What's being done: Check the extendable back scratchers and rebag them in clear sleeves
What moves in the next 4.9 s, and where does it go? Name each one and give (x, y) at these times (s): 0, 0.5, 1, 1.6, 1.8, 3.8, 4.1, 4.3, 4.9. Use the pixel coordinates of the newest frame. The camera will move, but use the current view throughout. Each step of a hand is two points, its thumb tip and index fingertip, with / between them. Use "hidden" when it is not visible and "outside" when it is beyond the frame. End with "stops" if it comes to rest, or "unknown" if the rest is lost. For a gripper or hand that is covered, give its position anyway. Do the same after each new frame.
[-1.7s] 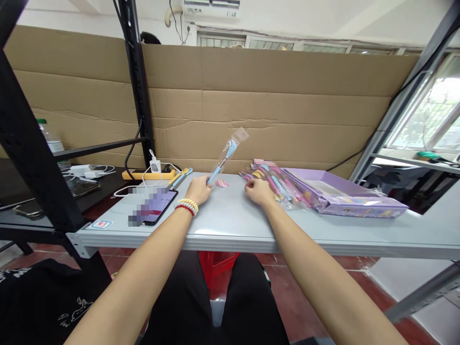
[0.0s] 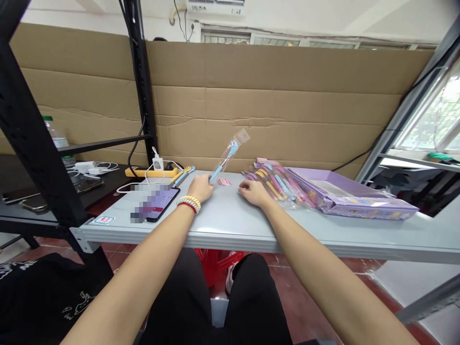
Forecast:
blue back scratcher in clear sleeve: (227, 158) (225, 155) (225, 157) (227, 158) (226, 158) (229, 165) (229, 165) (229, 166) (233, 169)
pink label card: (224, 181) (223, 181) (225, 183) (228, 183) (228, 183) (245, 169) (249, 165) (252, 163) (257, 159)
right hand: (240, 189)/(238, 189) (220, 192)/(223, 178) (225, 187)/(232, 189) (230, 190)/(232, 187) (231, 186)/(231, 188) (246, 169)/(249, 171) (247, 165)/(251, 167) (247, 166)/(250, 168) (257, 163)/(259, 167)

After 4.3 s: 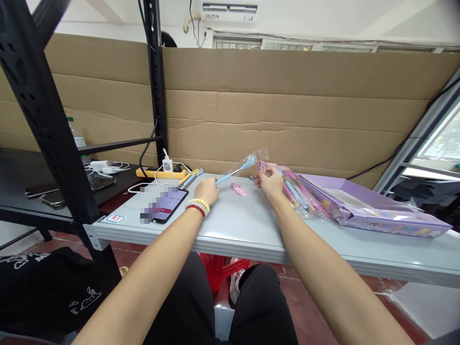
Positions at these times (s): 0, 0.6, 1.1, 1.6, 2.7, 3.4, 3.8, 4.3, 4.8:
blue back scratcher in clear sleeve: (239, 170) (242, 173) (244, 175) (246, 178) (242, 172) (246, 176) stops
pink label card: (263, 168) (268, 164) (270, 165) (272, 167) (273, 168) (272, 166) (274, 168) (279, 168) (279, 168)
right hand: (257, 171)/(260, 172) (268, 168)/(270, 172) (267, 171)/(269, 173) (271, 171)/(274, 171) (275, 169)/(274, 172) (267, 170)/(270, 175) (275, 169)/(277, 173) (280, 169)/(285, 170) (278, 169)/(282, 168)

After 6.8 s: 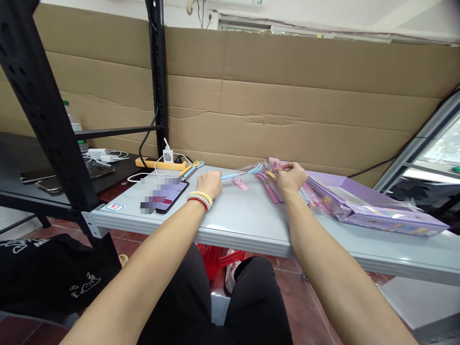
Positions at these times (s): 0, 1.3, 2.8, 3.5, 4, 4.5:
pink label card: (281, 168) (257, 184) (270, 166) (278, 165) stops
right hand: (277, 169)/(280, 169) (258, 180)/(259, 177) (267, 170)/(267, 173) (280, 168)/(283, 170) (280, 169)/(282, 167) (274, 168)/(275, 166)

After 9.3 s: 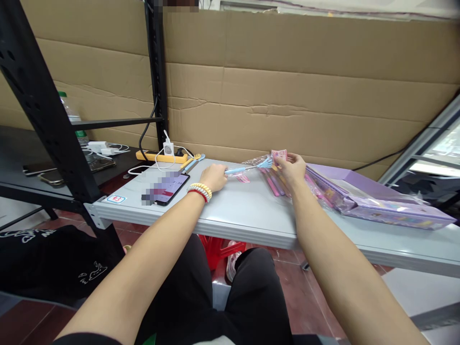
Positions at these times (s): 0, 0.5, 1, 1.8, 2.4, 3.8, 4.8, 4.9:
blue back scratcher in clear sleeve: (254, 167) (253, 167) (253, 163) (253, 159) (250, 157) (230, 163) (269, 139) (285, 140)
pink label card: (279, 157) (279, 157) (279, 152) (267, 132) (263, 128) (226, 138) (268, 109) (284, 106)
left hand: (224, 176)/(227, 175) (224, 176)/(226, 175) (225, 174)/(227, 173) (243, 187)/(237, 188) (241, 186)/(237, 185) (235, 180)/(231, 183) (237, 175)/(234, 178) (233, 182)/(231, 182)
right hand: (275, 158)/(284, 155) (273, 161)/(284, 156) (274, 154)/(285, 153) (243, 166)/(247, 171) (241, 169)/(244, 171) (237, 182)/(238, 181) (266, 160)/(273, 164) (279, 159)/(286, 162)

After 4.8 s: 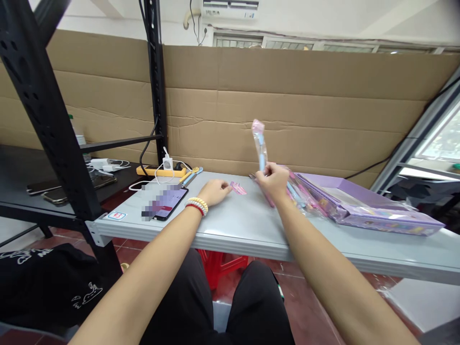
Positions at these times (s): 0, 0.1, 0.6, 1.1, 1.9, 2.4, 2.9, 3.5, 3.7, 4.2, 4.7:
blue back scratcher in clear sleeve: (261, 153) (275, 154) (300, 185) (301, 185) hidden hidden hidden hidden hidden hidden hidden
pink label card: (258, 127) (272, 124) hidden hidden hidden hidden hidden hidden hidden hidden hidden
left hand: (233, 187)/(231, 190) (230, 194)/(228, 194) (228, 195)/(227, 197) (228, 197)/(227, 199) (228, 197)/(226, 199) (228, 197)/(226, 199) (227, 197)/(226, 199) (226, 197)/(225, 199) (226, 194)/(222, 193) (228, 197)/(220, 195) (221, 189)/(216, 189)
right hand: (260, 173)/(266, 176) (272, 171)/(278, 174) (297, 186)/(300, 186) (297, 180)/(303, 181) (298, 182)/(298, 184) (298, 182)/(298, 185) (295, 182)/(295, 184) (240, 179)/(239, 179) (233, 189)/(233, 186) (232, 193)/(233, 189) (241, 186)/(240, 185)

